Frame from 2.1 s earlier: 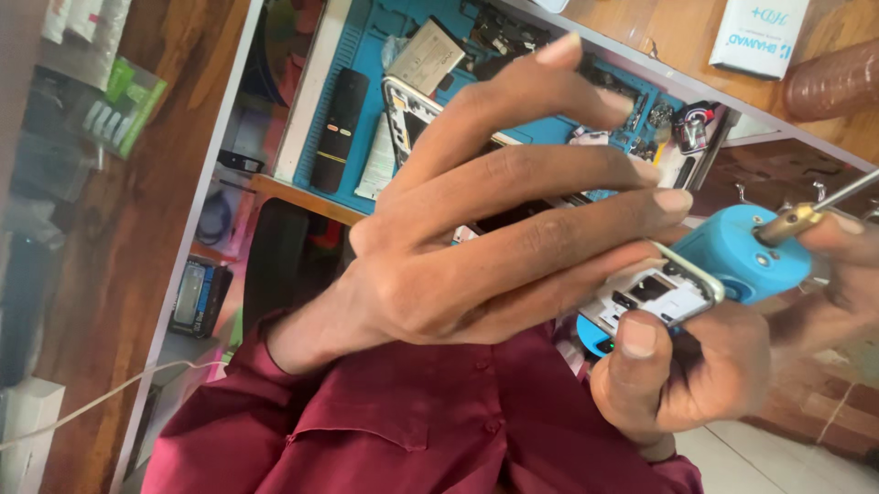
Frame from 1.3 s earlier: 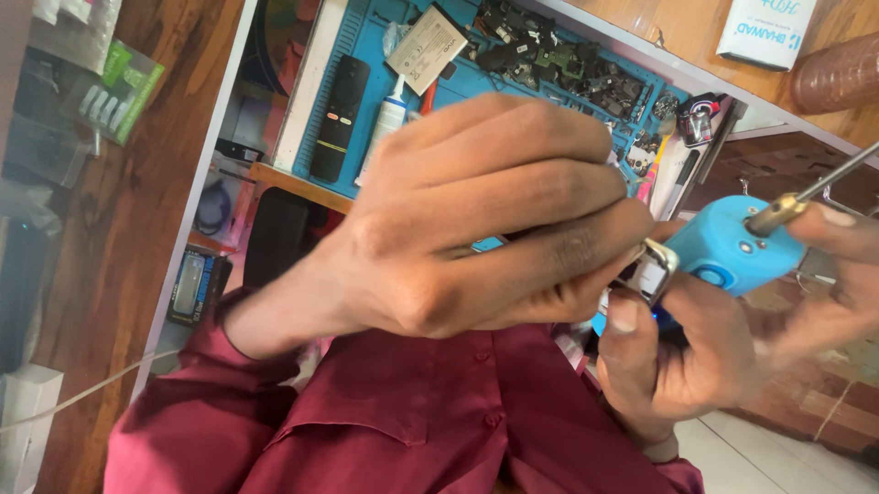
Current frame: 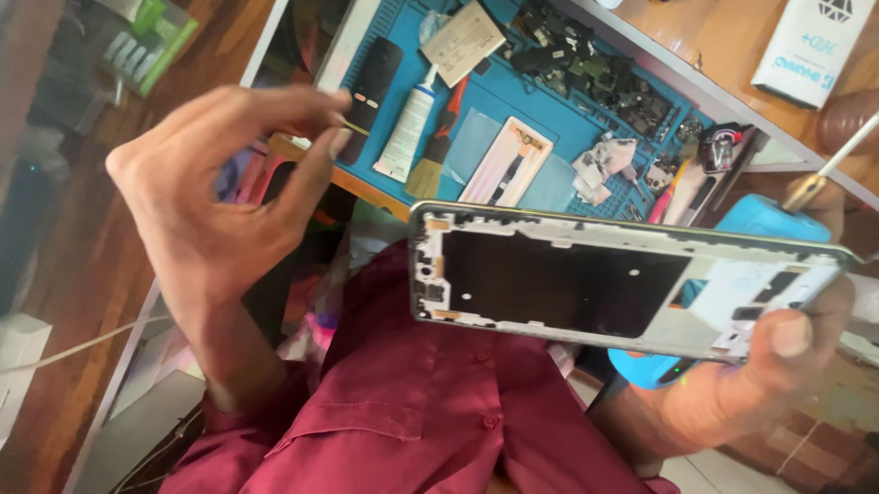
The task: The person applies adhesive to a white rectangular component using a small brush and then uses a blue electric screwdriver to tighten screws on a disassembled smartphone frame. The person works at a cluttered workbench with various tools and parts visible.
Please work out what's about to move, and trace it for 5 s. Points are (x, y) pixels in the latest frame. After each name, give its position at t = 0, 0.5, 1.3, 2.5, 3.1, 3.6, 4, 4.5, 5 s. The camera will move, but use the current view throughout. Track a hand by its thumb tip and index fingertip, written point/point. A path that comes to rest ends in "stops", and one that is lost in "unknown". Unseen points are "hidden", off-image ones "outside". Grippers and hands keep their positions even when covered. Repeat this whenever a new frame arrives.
disassembled smartphone frame: (625, 285) (634, 263) (641, 278) (620, 238) (629, 230) (344, 84) (307, 85) (314, 88) (318, 94)
blue electric screwdriver: (742, 240) (715, 278) (732, 302) (698, 333) (710, 323) (574, 351) (551, 342) (549, 336) (536, 325)
left hand: (322, 131)/(317, 113) (380, 141)/(401, 111) (442, 153)/(500, 163) (514, 133)/(576, 220) (540, 114)/(644, 112) (247, 128)/(248, 5) (189, 162)/(149, 14) (202, 194)/(135, 48) (234, 223)/(149, 58)
right hand: (787, 336)/(774, 229) (641, 292)/(797, 323) (705, 316)/(827, 343) (802, 285)/(732, 189) (796, 241)/(682, 204) (603, 356)/(574, 230) (557, 345)/(540, 240) (553, 336)/(540, 232) (540, 329)/(534, 222)

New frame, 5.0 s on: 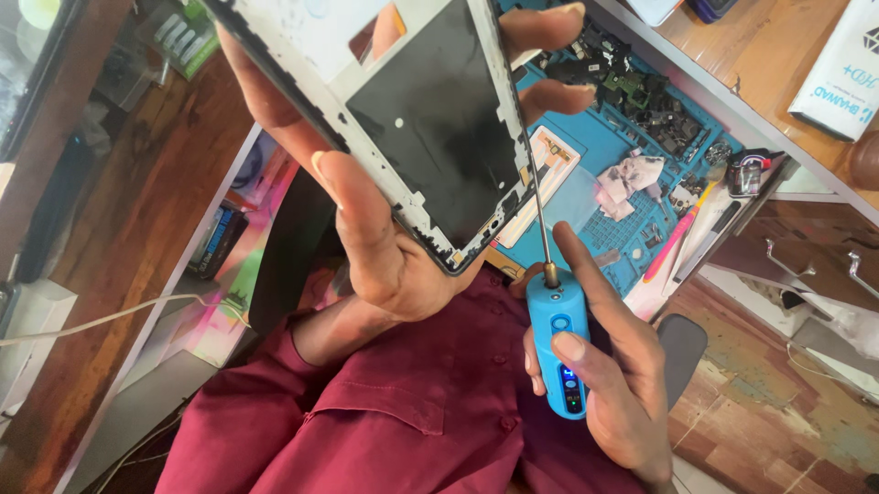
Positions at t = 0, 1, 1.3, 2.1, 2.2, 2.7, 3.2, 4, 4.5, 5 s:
disassembled smartphone frame: (401, 85) (435, 114) (425, 110) (460, 113) (469, 111) (528, 136) (540, 153) (521, 140) (455, 108) (515, 136)
blue electric screwdriver: (559, 333) (595, 340) (578, 347) (571, 319) (573, 317) (595, 300) (604, 292) (584, 302) (559, 340) (570, 313)
left hand: (316, 195)/(247, 34) (361, 230)/(275, 60) (328, 234)/(256, 66) (404, 214)/(344, 36) (413, 213)/(361, 40) (465, 229)/(440, 95) (479, 241)/(476, 114) (466, 227)/(449, 101) (407, 192)/(355, 52) (460, 213)/(445, 94)
right hand: (564, 337)/(566, 233) (594, 342)/(615, 236) (576, 351)/(588, 257) (568, 317)/(594, 222) (570, 314)/(598, 217) (589, 304)/(630, 199) (599, 291)/(647, 183) (572, 301)/(617, 204) (546, 338)/(574, 250) (559, 310)/(598, 220)

